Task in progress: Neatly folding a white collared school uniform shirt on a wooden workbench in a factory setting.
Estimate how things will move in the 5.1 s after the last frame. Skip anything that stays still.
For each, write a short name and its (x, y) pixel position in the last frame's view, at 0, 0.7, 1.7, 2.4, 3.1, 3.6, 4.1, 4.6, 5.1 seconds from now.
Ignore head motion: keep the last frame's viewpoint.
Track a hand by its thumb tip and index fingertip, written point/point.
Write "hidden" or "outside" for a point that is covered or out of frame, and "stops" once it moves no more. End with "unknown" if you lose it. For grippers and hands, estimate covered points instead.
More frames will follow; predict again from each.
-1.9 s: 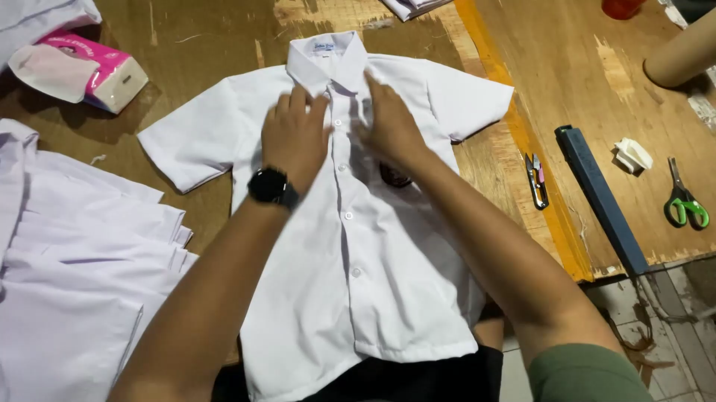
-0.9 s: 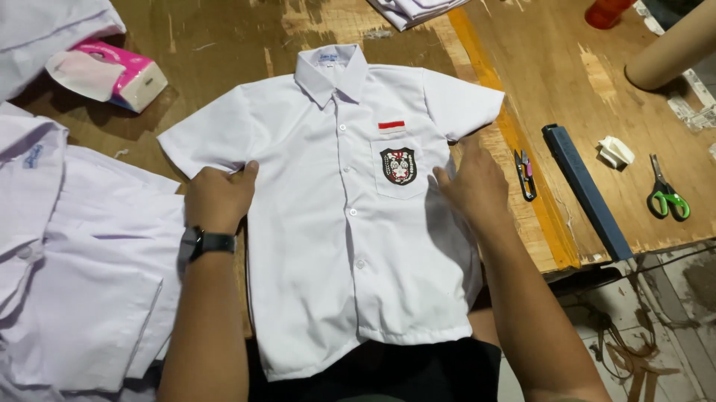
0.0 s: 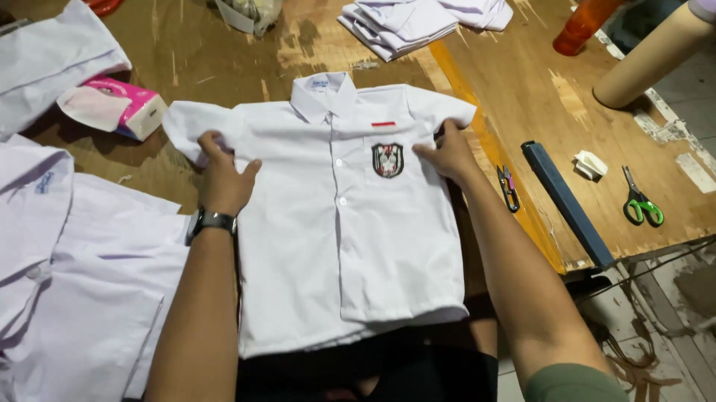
white collared uniform shirt: (341, 207) (343, 207) (343, 209) (348, 218) (373, 219) (374, 223) (360, 229) (370, 186) (358, 194)
left hand: (258, 164)/(219, 137) (346, 316)/(354, 293) (347, 329)/(360, 316) (412, 228)/(385, 189) (316, 151)/(278, 131) (421, 163)/(421, 141) (326, 178)/(354, 148) (313, 114)/(315, 118) (268, 201)/(266, 199)
right hand: (416, 147)/(437, 130) (376, 295)/(363, 280) (469, 299)/(459, 298) (477, 289)/(487, 309) (511, 217)/(523, 195) (460, 204)/(483, 186) (465, 233)/(466, 211) (490, 165)/(472, 145) (489, 217)/(467, 184)

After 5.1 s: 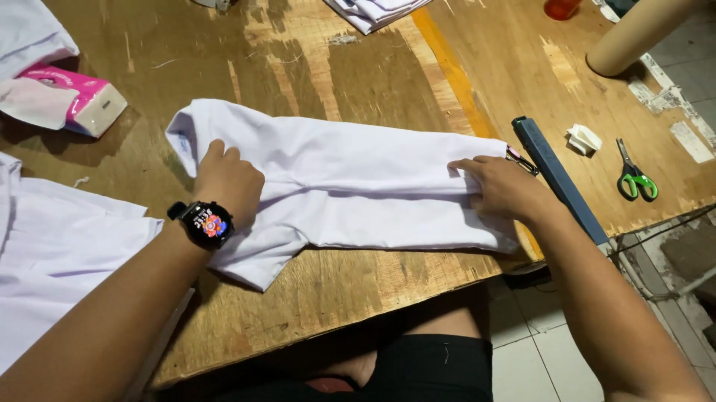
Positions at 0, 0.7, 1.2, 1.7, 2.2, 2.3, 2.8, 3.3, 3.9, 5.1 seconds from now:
white collared uniform shirt: (341, 184) (343, 192) (333, 171) (314, 202) (319, 196) (321, 199) (310, 150) (307, 156) (299, 157) (301, 196)
left hand: (244, 197)/(243, 195) (249, 164)/(240, 134) (197, 146)/(201, 123) (192, 299)/(214, 269) (221, 158)/(189, 157) (212, 159)/(197, 157) (96, 78)/(72, 48) (190, 135)/(168, 114) (217, 252)/(156, 240) (219, 330)/(153, 307)
right hand: (480, 203)/(456, 169) (475, 170)/(468, 150) (501, 143)/(483, 131) (502, 227)/(459, 212) (447, 138)/(464, 127) (452, 135)/(461, 127) (503, 63)/(515, 65) (447, 126)/(478, 81) (465, 209)/(471, 183) (473, 238)/(505, 186)

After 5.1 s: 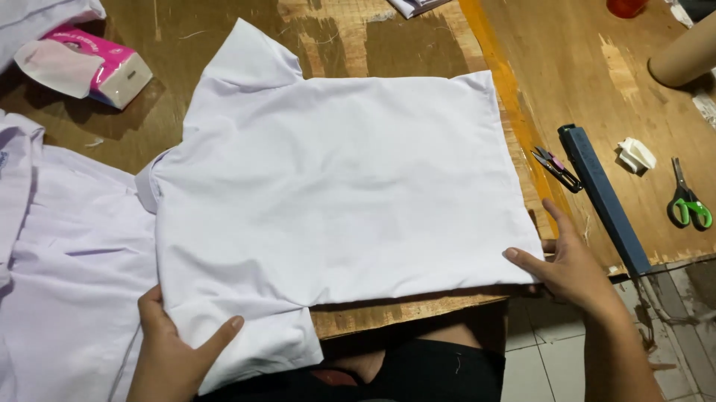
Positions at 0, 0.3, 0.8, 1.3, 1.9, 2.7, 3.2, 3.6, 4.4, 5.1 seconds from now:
white collared uniform shirt: (330, 190) (328, 192) (337, 188) (331, 183) (336, 184) (325, 190) (346, 184) (350, 174) (350, 174) (337, 175)
large stack of unfolded white shirts: (62, 262) (62, 262) (62, 262) (62, 262) (62, 262) (62, 262) (62, 262) outside outside (32, 245)
left hand: (237, 321)/(172, 290) (258, 262)/(229, 227) (319, 199)/(284, 148) (345, 113)/(323, 69) (320, 102)/(324, 75) (195, 115)/(166, 120) (193, 234)/(169, 192) (172, 286)/(110, 245) (102, 333)/(75, 277) (232, 245)/(203, 202)
right hand: (509, 252)/(548, 198) (493, 222)/(523, 177) (508, 167)/(537, 139) (493, 64)/(497, 72) (453, 88)/(474, 56) (413, 142)/(436, 107) (396, 164)/(407, 119) (167, 273)/(150, 230) (133, 311)/(46, 250) (224, 224)/(210, 177)

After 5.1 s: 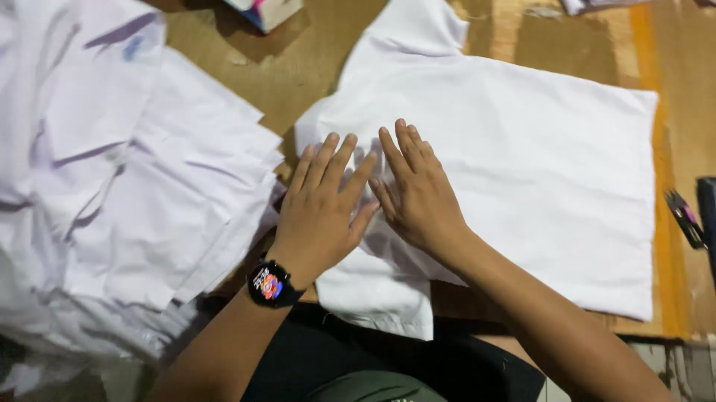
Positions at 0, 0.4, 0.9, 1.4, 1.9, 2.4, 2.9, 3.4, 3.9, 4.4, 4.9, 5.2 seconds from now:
white collared uniform shirt: (470, 173) (451, 173) (487, 184) (484, 184) (479, 187) (476, 187) (473, 181) (474, 178) (460, 181) (466, 181) (463, 177) (460, 179)
left hand: (376, 203)/(374, 154) (333, 109)/(322, 93) (375, 66)/(363, 69) (416, 119)/(414, 92) (427, 175)/(405, 110) (431, 265)/(423, 180) (440, 257)/(441, 190) (460, 291)/(460, 263) (428, 298)/(437, 299) (479, 191)/(492, 113) (469, 180)/(465, 106) (511, 138)/(515, 83)
right hand: (372, 180)/(382, 132) (394, 186)/(415, 143) (359, 238)/(366, 178) (417, 164)/(424, 131) (408, 95)/(417, 62) (452, 221)/(482, 175) (590, 276)/(636, 251) (610, 341)/(634, 311) (660, 368)/(613, 324) (494, 196)/(513, 155) (584, 180)/(612, 152) (569, 138)/(593, 107)

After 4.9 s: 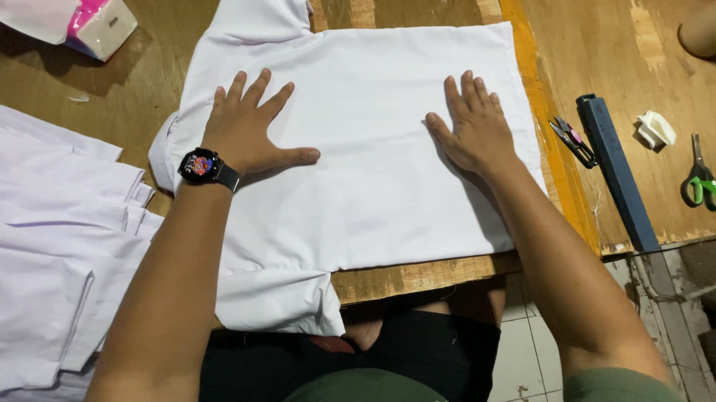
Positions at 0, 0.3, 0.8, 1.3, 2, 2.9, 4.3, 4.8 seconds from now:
left hand: (316, 159)/(291, 85) (345, 101)/(330, 43) (342, 107)/(305, 48) (330, 165)/(294, 118) (374, 190)/(346, 134) (346, 92)/(322, 41) (348, 261)/(316, 193) (346, 150)/(336, 106)
right hand: (430, 115)/(450, 78) (402, 80)/(415, 40) (453, 72)/(489, 46) (404, 163)/(435, 121) (385, 185)/(417, 137) (448, 65)/(489, 23) (412, 250)/(429, 195) (346, 153)/(359, 107)

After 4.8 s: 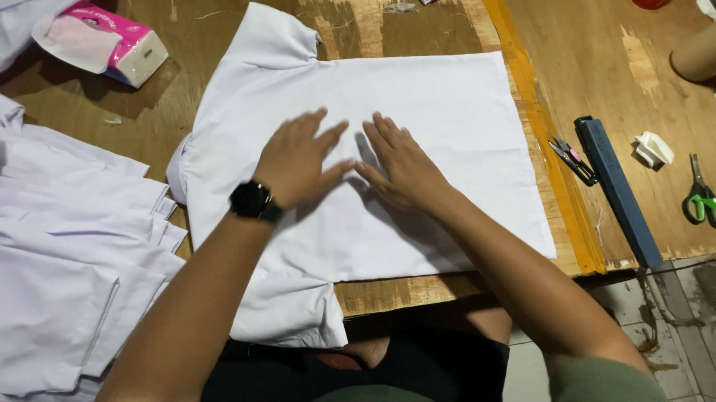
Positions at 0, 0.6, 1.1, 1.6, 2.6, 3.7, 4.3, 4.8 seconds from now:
left hand: (354, 164)/(345, 125) (337, 105)/(310, 64) (339, 104)/(311, 62) (338, 105)/(311, 62) (292, 243)/(269, 190) stops
right hand: (353, 167)/(366, 125) (466, 81)/(492, 52) (496, 100)/(517, 69) (445, 87)/(468, 59) (453, 233)/(471, 185) stops

